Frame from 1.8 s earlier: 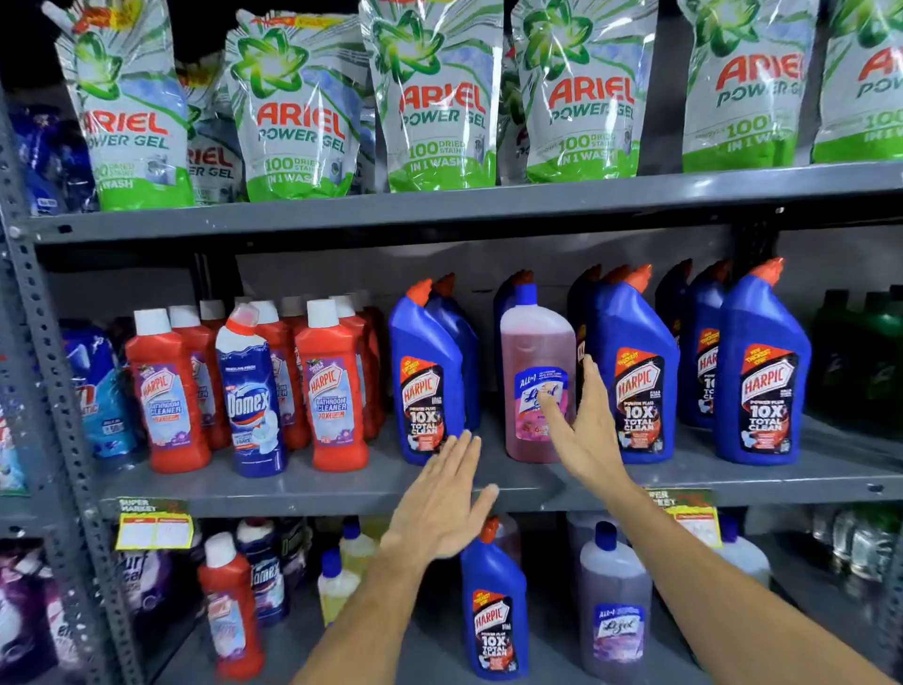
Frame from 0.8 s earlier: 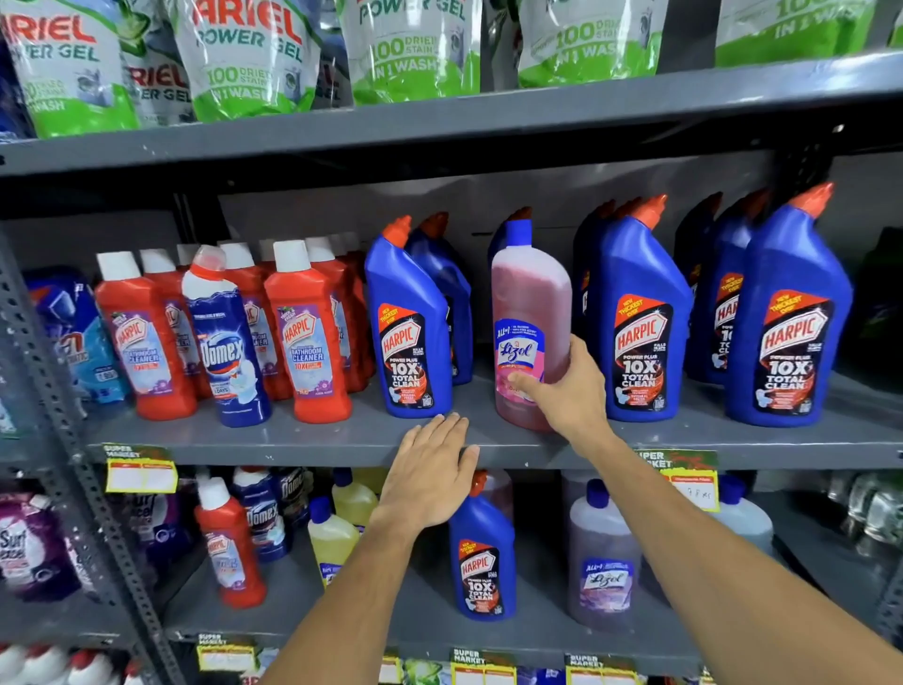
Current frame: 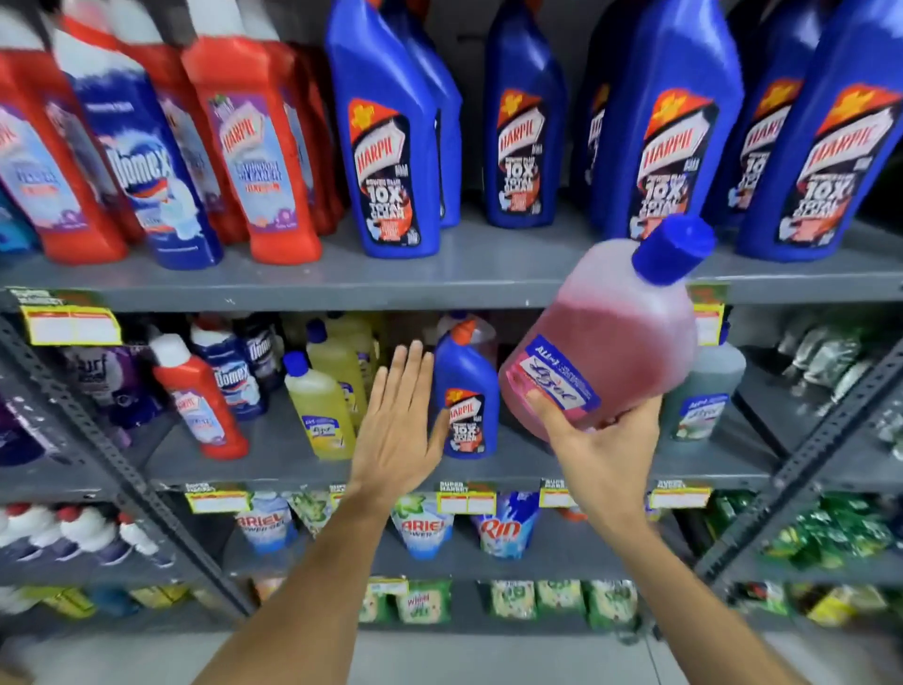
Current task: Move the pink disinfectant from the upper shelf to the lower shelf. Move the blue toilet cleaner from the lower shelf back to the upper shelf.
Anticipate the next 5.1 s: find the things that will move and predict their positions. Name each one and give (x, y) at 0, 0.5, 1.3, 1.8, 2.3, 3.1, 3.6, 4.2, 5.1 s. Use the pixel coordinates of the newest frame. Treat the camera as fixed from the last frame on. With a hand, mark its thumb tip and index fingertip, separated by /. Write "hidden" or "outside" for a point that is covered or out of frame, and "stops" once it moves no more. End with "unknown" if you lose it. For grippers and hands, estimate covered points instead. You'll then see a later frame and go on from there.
pink Lizol disinfectant bottle: (602, 339) (529, 401) (518, 384) (512, 388) stops
blue Harpic toilet cleaner bottle: (464, 394) (464, 394) (464, 394) (464, 394) (456, 390) (478, 395) (494, 151) (531, 146) (528, 141)
left hand: (445, 409)/(423, 355) (436, 477)/(418, 442) (431, 478)/(420, 448) (425, 481)/(412, 453) (418, 479)/(408, 449) (413, 454)/(398, 413) (407, 303)/(378, 255) (418, 279)/(400, 257) (416, 279)/(400, 257)
right hand: (533, 397)/(602, 361) (503, 442)/(549, 424) (509, 443)/(535, 436) (499, 451)/(513, 434) (448, 404)/(478, 348) (469, 434)/(495, 391) (472, 197)/(538, 115) (502, 214)/(594, 96) (518, 238)/(559, 173)

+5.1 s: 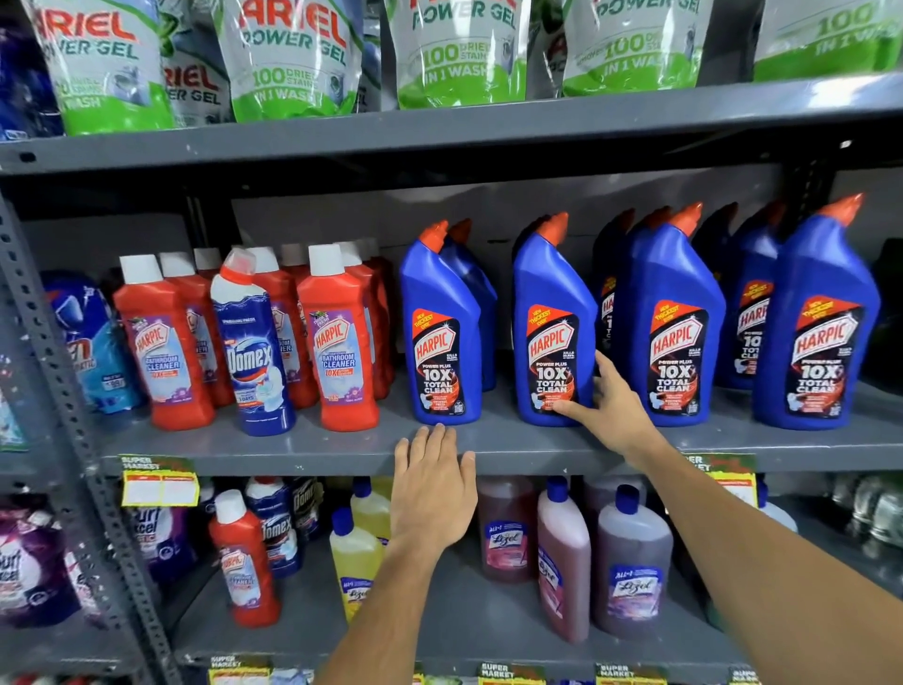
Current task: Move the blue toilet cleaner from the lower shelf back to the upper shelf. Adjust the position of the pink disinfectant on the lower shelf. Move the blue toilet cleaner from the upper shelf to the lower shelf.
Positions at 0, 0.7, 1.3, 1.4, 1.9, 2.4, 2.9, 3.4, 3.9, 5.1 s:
pink Lizol disinfectant bottle: (563, 562) (563, 562) (563, 546) (563, 546) (520, 557) (515, 549) (513, 548) (476, 575) stops
blue Harpic toilet cleaner bottle: (553, 326) (543, 418) stops
left hand: (467, 450)/(448, 424) (476, 549)/(453, 490) (460, 655)/(440, 622) (457, 665)/(439, 635) (457, 655)/(438, 615) (457, 657)/(438, 613) (457, 654)/(439, 612) (449, 649)/(421, 596) (253, 476)/(201, 438) (202, 462)/(189, 435)
right hand: (552, 407)/(582, 351) (537, 497)/(585, 451) (537, 596)/(578, 568) (546, 595)/(582, 573) (516, 628)/(531, 575) (512, 615)/(527, 569) (513, 615)/(527, 572) (505, 622)/(528, 589) (339, 464)/(358, 420) (228, 397)/(277, 352)

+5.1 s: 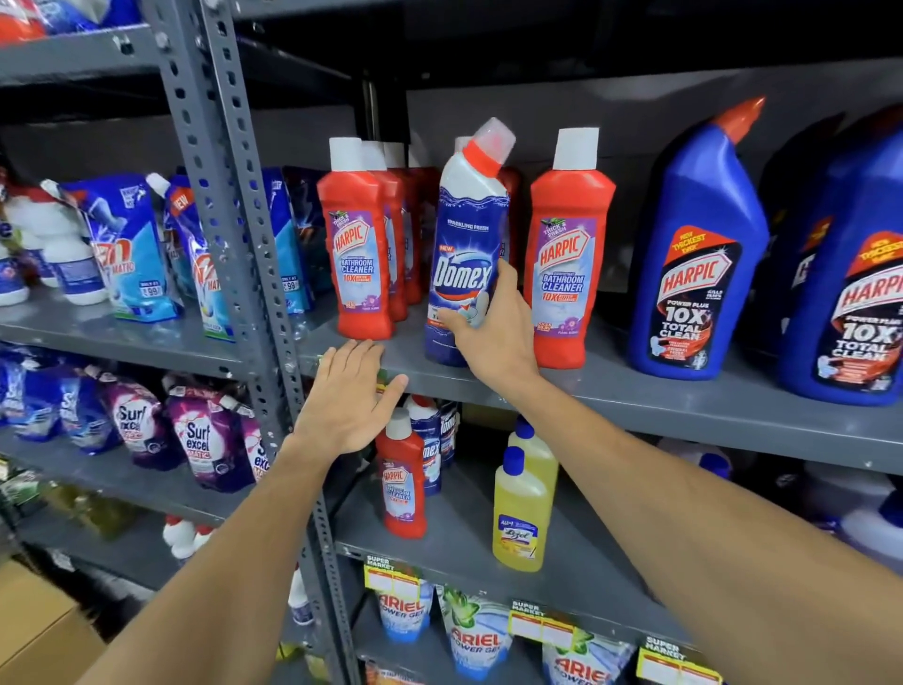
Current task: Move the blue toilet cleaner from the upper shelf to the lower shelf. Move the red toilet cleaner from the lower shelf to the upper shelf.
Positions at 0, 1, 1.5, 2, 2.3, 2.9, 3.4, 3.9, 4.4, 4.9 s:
dark blue Domex toilet cleaner bottle: (466, 254) (465, 488) (455, 487) (461, 459) (458, 464) stops
red Harpic cleaner bottle: (401, 477) (401, 477) (401, 477) (401, 477) (401, 477) (417, 482) (427, 465) (431, 257) (460, 262) (458, 256)
left hand: (398, 377)/(377, 346) (386, 559)/(363, 514) (389, 558)/(370, 523) (385, 558)/(370, 525) (386, 558)/(368, 526) (386, 558)/(368, 522) (367, 493)/(337, 453) (381, 355)/(355, 326) (385, 367)/(367, 342) (387, 374)/(367, 343)
right hand: (437, 311)/(486, 266) (432, 530)/(471, 492) (446, 531)/(473, 493) (450, 503)/(483, 474) (441, 528)/(472, 507) (410, 508)/(429, 482) (422, 503)/(438, 462) (412, 285)/(451, 237) (447, 324)/(484, 262) (444, 338)/(478, 288)

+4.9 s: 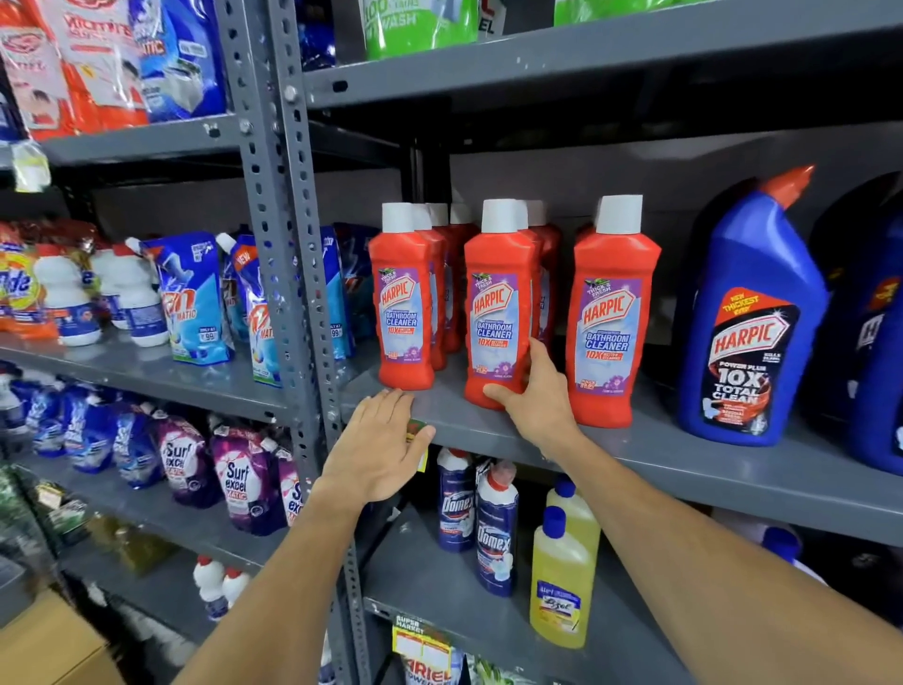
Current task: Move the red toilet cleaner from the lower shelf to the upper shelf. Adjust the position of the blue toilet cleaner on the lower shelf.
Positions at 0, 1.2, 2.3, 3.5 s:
dark blue Domex toilet cleaner bottle: (495, 530) (495, 530) (500, 518) (441, 520)
red Harpic cleaner bottle: (498, 311) (497, 307) (504, 354) (504, 354)
left hand: (427, 428)/(407, 394) (428, 428)/(407, 391) (411, 601)/(390, 569) (413, 602)/(392, 569)
right hand: (484, 391)/(518, 342) (485, 387)/(532, 332) (483, 555)/(515, 524) (432, 553)/(453, 524)

